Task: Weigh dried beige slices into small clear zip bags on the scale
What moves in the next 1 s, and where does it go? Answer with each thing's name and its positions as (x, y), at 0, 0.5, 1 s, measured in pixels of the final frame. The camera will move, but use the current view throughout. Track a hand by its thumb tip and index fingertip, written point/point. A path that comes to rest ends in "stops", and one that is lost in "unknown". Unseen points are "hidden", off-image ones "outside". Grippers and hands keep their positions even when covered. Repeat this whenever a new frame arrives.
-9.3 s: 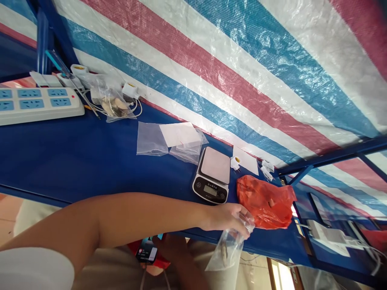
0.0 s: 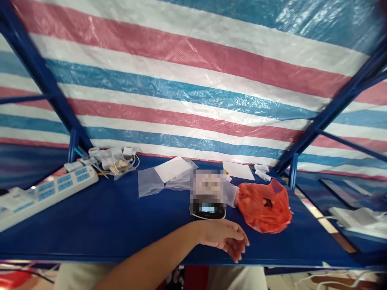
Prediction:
left hand: (247, 239)/(247, 244) (241, 236)/(245, 242) (248, 234)/(249, 235)

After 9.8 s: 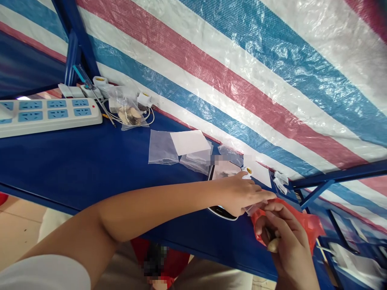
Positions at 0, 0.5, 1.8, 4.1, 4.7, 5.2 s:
small clear zip bag with beige slices: (235, 179) (247, 190) (239, 175) (236, 181) stops
small bunch of dried beige slices: (268, 235) (278, 227) hidden hidden hidden hidden
left hand: (247, 207)/(276, 200) (246, 203)/(269, 191) (258, 203)/(265, 193) unknown
right hand: (266, 208)/(265, 210) (281, 220)/(283, 220) (260, 199)/(263, 206) (257, 199)/(251, 197) (270, 238)/(276, 271) (269, 259)/(275, 272)

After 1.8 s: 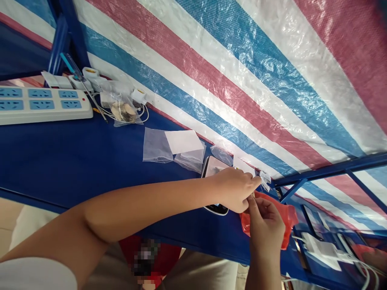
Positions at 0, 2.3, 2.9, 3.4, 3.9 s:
right hand: (248, 194)/(251, 201) (245, 194)/(240, 193) (256, 227)/(260, 256) (254, 247)/(259, 257) (252, 211)/(252, 202)

